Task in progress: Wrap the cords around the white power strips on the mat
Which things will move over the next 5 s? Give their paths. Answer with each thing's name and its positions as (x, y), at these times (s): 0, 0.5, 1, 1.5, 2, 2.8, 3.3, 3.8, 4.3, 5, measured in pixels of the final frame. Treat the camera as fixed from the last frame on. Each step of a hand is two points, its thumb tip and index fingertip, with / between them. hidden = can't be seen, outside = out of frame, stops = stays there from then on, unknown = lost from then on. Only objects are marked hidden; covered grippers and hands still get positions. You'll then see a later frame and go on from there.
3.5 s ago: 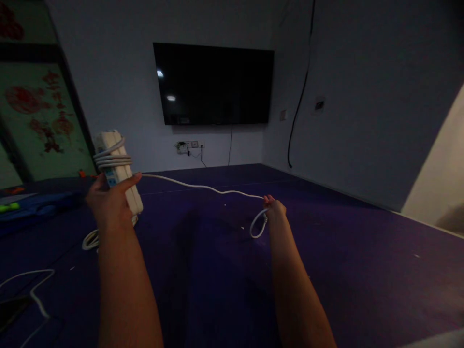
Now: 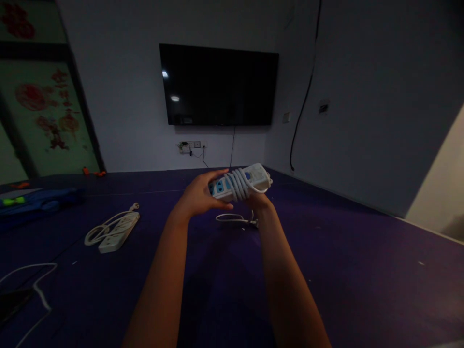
white power strip with blue sockets: (229, 187) (197, 169) (181, 172) (209, 196) (232, 219) (183, 161) (164, 171) (166, 178) (166, 181) (216, 191)
right hand: (227, 183)/(222, 185) (212, 195)/(210, 196) (210, 192)/(213, 200) (217, 189)/(220, 188) (236, 204)/(234, 191) (215, 200)/(216, 203) (215, 205)/(210, 206) (216, 208)/(209, 211) (219, 188)/(217, 197) (240, 166)/(240, 172)

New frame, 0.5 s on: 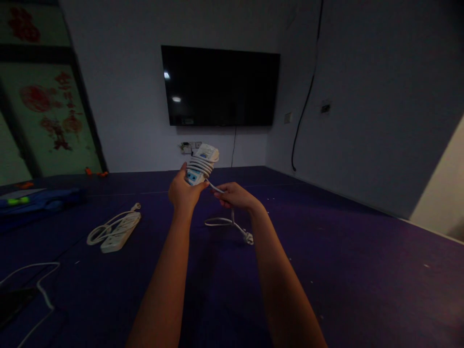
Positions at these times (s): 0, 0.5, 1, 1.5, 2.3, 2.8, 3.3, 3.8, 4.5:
white power strip with blue sockets: (198, 170) (182, 172) (209, 196) (232, 220) (183, 161) (164, 172) (167, 178) (167, 182) (216, 192)
right hand: (213, 196)/(211, 196) (211, 193)/(214, 201) (217, 190)/(221, 189) (236, 205)/(235, 192) (215, 201)/(217, 203) (215, 206)/(210, 207) (216, 209)/(209, 211) (219, 189)/(218, 198) (240, 167)/(240, 173)

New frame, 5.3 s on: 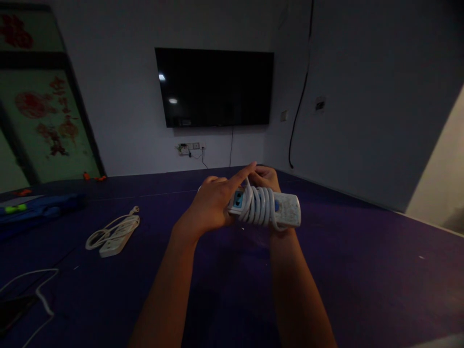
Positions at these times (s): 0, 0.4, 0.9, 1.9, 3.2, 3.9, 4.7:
white power strip with blue sockets: (250, 204) (244, 206) (215, 166) (199, 172) (183, 182) (228, 225) (216, 178)
left hand: (236, 213)/(252, 164) (227, 211)/(247, 167) (214, 184)/(204, 147) (191, 170)/(188, 162) (189, 192)/(182, 172) (215, 237)/(230, 210) (211, 195)/(197, 160)
right hand: (244, 169)/(246, 180) (236, 166)/(238, 176) (222, 173)/(220, 182) (210, 177)/(214, 188) (225, 177)/(224, 186) (237, 169)/(235, 174) (219, 185)/(222, 191)

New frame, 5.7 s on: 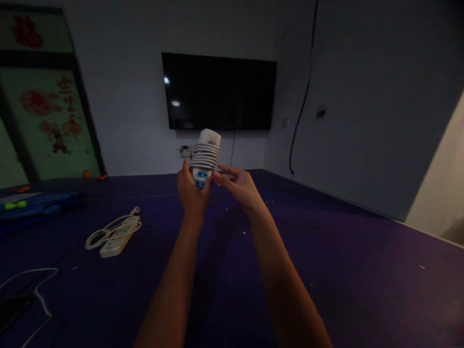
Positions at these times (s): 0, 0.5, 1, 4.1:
white power strip with blue sockets: (203, 164) (232, 163) hidden (292, 219)
left hand: (212, 176)/(187, 158) (231, 188)/(213, 162) (241, 194)/(230, 159) (163, 180)/(164, 178)
right hand: (212, 173)/(214, 167) (222, 171)/(242, 157) unknown

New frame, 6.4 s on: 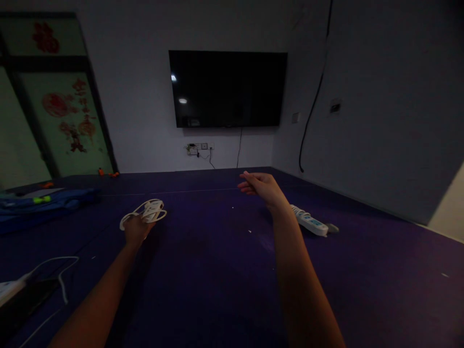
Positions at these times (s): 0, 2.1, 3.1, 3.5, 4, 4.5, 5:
plain off-white power strip: (147, 218) (219, 258) stops
left hand: (155, 221)/(151, 221) (210, 199)/(201, 208) (208, 195)/(208, 196) (215, 196)/(214, 198) (218, 200)/(214, 201) (220, 199)/(216, 200) (220, 203)/(218, 202)
right hand: (242, 171)/(238, 178) (215, 220)/(207, 211) (217, 195)/(216, 200) (217, 191)/(219, 201) (227, 187)/(226, 192) (232, 190)/(230, 186) (229, 197)/(222, 194)

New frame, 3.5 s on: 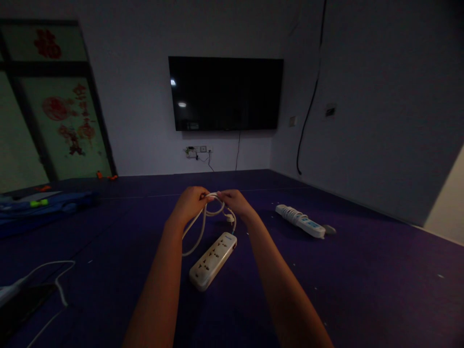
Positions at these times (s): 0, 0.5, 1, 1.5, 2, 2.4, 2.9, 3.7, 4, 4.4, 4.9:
left hand: (213, 199)/(212, 200) (216, 202)/(212, 203) (218, 201)/(214, 203) (218, 205)/(215, 204) (217, 205)/(214, 205) (220, 207)/(217, 206) (212, 196)/(208, 200) (207, 190)/(203, 188) (234, 203)/(230, 178) (205, 182)/(208, 189) (176, 180)/(179, 190)
right hand: (215, 193)/(217, 203) (225, 189)/(224, 194) (230, 192)/(229, 188) (226, 200)/(220, 197) (226, 193)/(227, 192) (242, 193)/(241, 193) unknown

